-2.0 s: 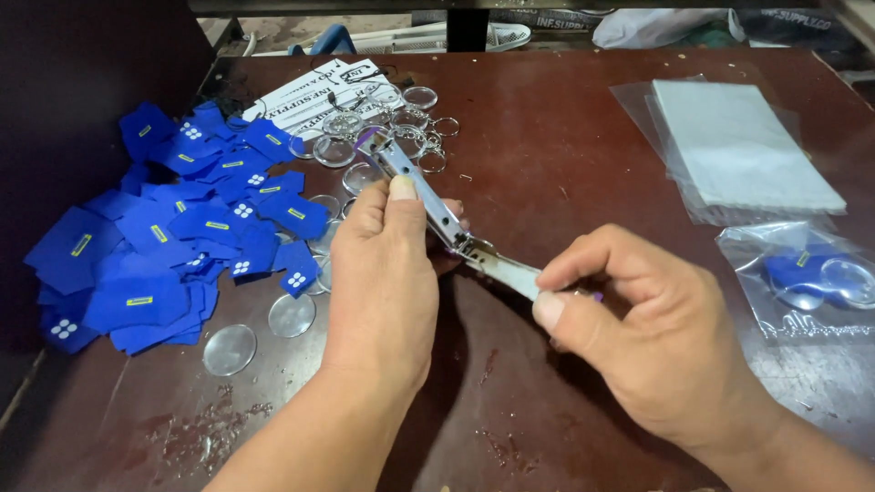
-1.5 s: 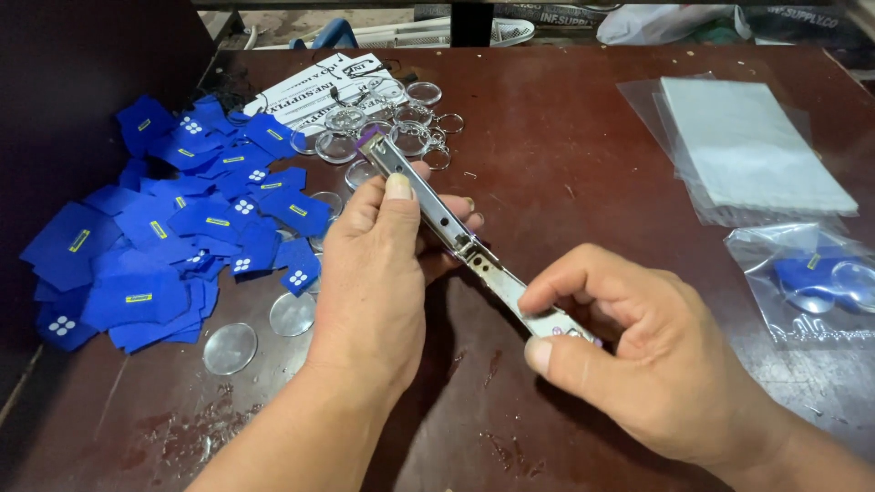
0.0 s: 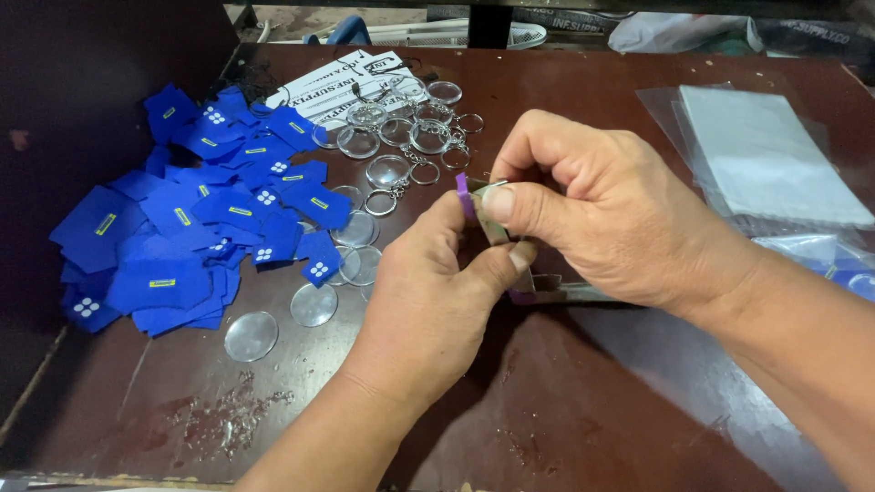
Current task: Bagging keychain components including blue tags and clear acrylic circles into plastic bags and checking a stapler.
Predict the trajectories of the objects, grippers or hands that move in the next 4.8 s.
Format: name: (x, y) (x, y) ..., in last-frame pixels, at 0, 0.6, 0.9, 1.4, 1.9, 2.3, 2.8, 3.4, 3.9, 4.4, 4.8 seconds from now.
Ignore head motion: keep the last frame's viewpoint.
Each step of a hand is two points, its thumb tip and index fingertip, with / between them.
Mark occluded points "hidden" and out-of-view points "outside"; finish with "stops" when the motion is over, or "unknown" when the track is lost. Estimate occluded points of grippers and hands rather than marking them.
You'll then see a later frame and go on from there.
purple and metal stapler: (509, 260) (521, 273) (519, 272) (533, 307) (512, 241) (490, 214) (500, 220) (501, 218) (501, 218) (499, 218) (501, 206)
left hand: (524, 251)/(520, 220) (534, 263)/(537, 244) (535, 264)/(537, 239) (541, 255)/(508, 236) (451, 224)/(430, 197) (421, 242)/(394, 188) (422, 265)/(412, 207) (419, 257)/(403, 204) (421, 260)/(401, 204) (424, 258)/(401, 203) (439, 225)/(410, 181)
right hand: (483, 195)/(504, 207) (511, 191)/(524, 218) (520, 192)/(528, 219) (502, 218)/(518, 247) (617, 173)/(603, 165) (626, 207)/(621, 189) (638, 205)/(632, 186) (637, 208)/(638, 187) (636, 212)/(635, 187) (632, 215)/(632, 192) (635, 193)/(637, 176)

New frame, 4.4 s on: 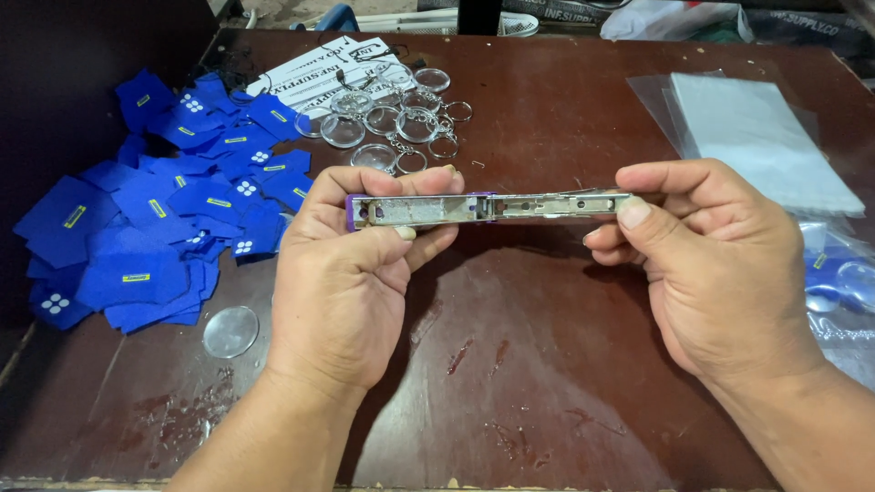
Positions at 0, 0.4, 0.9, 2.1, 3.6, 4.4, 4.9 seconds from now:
purple and metal stapler: (485, 208) (489, 195) (484, 148) (488, 153) (496, 178) (572, 234) (513, 182)
left hand: (408, 250)/(383, 193) (423, 216)/(393, 170) (415, 179)/(378, 118) (419, 191)/(375, 130) (446, 147)/(421, 150) (568, 266)/(505, 204) (538, 204)/(451, 189)
right hand: (623, 204)/(623, 181) (625, 181)/(627, 165) (633, 141)/(638, 120) (648, 139)/(640, 116) (642, 185)/(639, 156) (590, 188)/(571, 198) (627, 162)/(602, 154)

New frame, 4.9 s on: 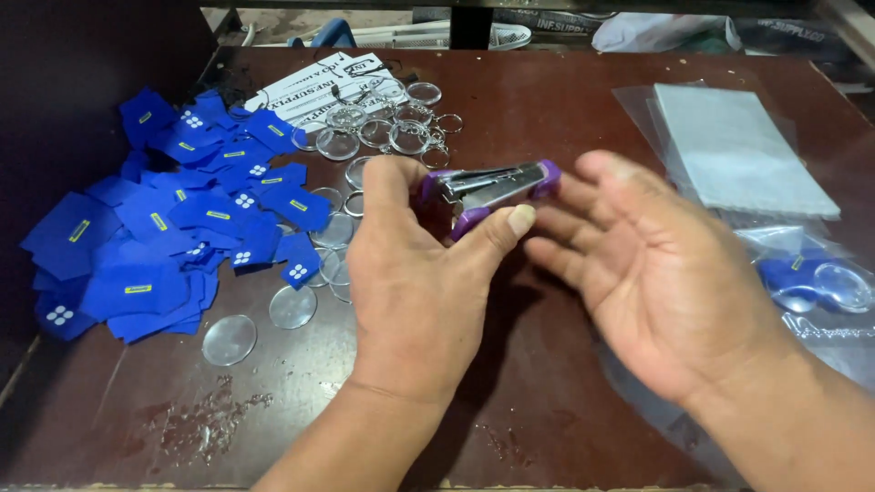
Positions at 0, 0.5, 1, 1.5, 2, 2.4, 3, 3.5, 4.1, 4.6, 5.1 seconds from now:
purple and metal stapler: (492, 191) (538, 203) (637, 161) (656, 166) (587, 248) (600, 240) stops
empty clear plastic bag: hidden hidden hidden hidden hidden (709, 146) (732, 66) (540, 164) (465, 208) (506, 193) (514, 198)
left hand: (521, 211)/(439, 199) (575, 252)/(484, 225) (491, 193)/(463, 168) (451, 208)/(445, 182) (463, 221)/(454, 202) (456, 220)/(444, 196) (464, 225)/(457, 183) (500, 154)/(433, 75) (383, 173)/(390, 180) (466, 164)/(487, 150) (395, 180)/(396, 175)
right hand: (602, 171)/(581, 164) (596, 158)/(529, 163) (697, 90)/(615, 161) (728, 112)/(636, 163) (576, 270)/(578, 239) (714, 183)/(715, 165) (832, 59)/(816, 24) (618, 93)/(595, 63) (562, 247)/(566, 216) (516, 194)/(510, 157) (600, 162)/(601, 170)

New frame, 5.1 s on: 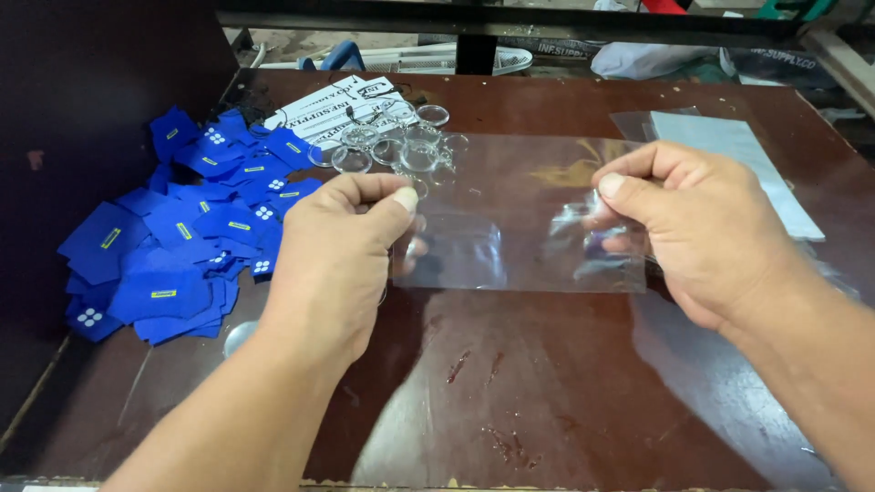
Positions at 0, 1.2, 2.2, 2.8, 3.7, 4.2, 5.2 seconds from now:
empty clear plastic bag: (520, 215) (502, 226) (470, 237) (466, 250) (462, 271) (469, 259) (522, 215)
clear round acrylic keychain with ring: (378, 186) (378, 186) (378, 186) (378, 186) (379, 198) (412, 156) (594, 77)
left hand: (410, 196)/(411, 191) (460, 260)/(457, 286) (421, 263)/(409, 272) (432, 283)/(464, 254) (425, 269)/(448, 258) (432, 271)/(443, 247) (509, 161)/(507, 168)
right hand: (600, 182)/(600, 190) (476, 282)/(466, 230) (489, 272)/(486, 260) (481, 133)/(467, 115) (390, 210)/(371, 182) (419, 152)/(430, 163) (605, 61)/(603, 91)

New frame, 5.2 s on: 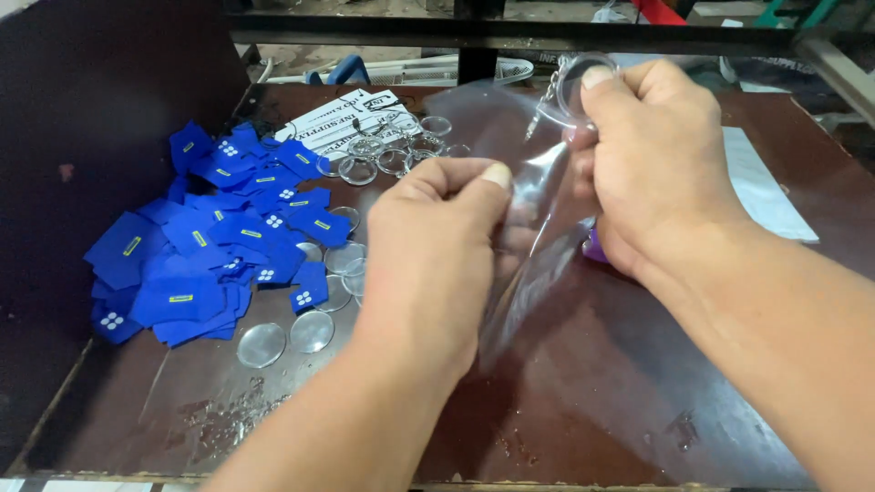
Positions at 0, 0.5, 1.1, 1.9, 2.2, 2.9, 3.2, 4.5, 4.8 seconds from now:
empty clear plastic bag: (520, 219) (487, 273) (504, 271) (505, 256) (511, 256) (515, 282) stops
clear round acrylic keychain with ring: (585, 89) (642, 148) (615, 203) (589, 200) (591, 198) (564, 105) (560, 101) (520, 153) (519, 162)
left hand: (506, 168)/(505, 175) (441, 214)/(451, 220) (458, 221)/(472, 226) (461, 206)/(472, 211) (467, 208)/(479, 202) (475, 222)/(483, 234) (473, 220)/(478, 233) (460, 205)/(468, 227) (473, 213)/(479, 214)
right hand: (596, 74)/(594, 102) (641, 157)/(642, 155) (609, 194)/(605, 201) (600, 212)/(592, 207) (602, 211)/(593, 204) (582, 110)/(573, 112) (573, 93)/(565, 114) (532, 149)/(524, 169) (534, 157)/(532, 170)

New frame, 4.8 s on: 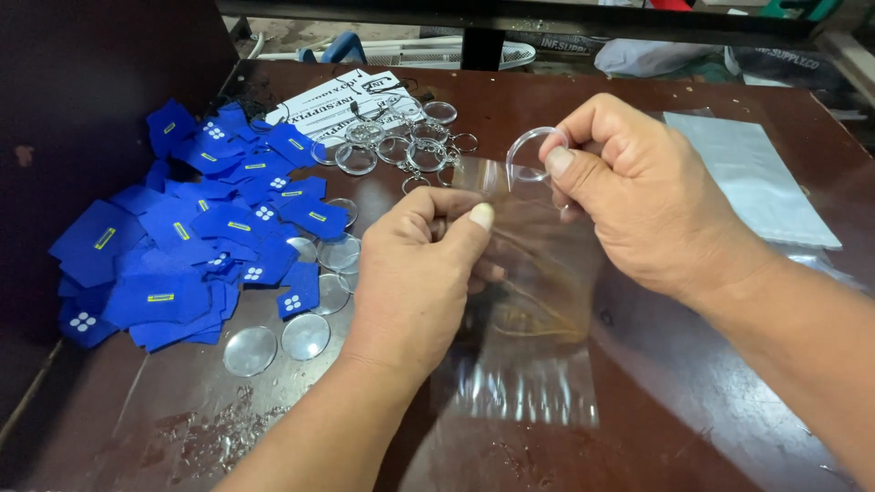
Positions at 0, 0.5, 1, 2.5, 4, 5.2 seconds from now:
empty clear plastic bag: (524, 290) (536, 301) (528, 311) (525, 311) (525, 296) (529, 321)
clear round acrylic keychain with ring: (537, 159) (553, 129) (530, 201) (526, 197) (604, 160) (563, 209)
left hand: (483, 212)/(488, 213) (479, 216)/(487, 230) (482, 213)/(490, 236) (477, 218)/(489, 229) (479, 215)/(493, 218) (500, 234)/(499, 240)
right hand: (552, 152)/(550, 167) (567, 120)/(554, 137) (551, 191)/(546, 211) (547, 186)/(524, 194) (610, 169)/(607, 173) (586, 199)/(564, 213)

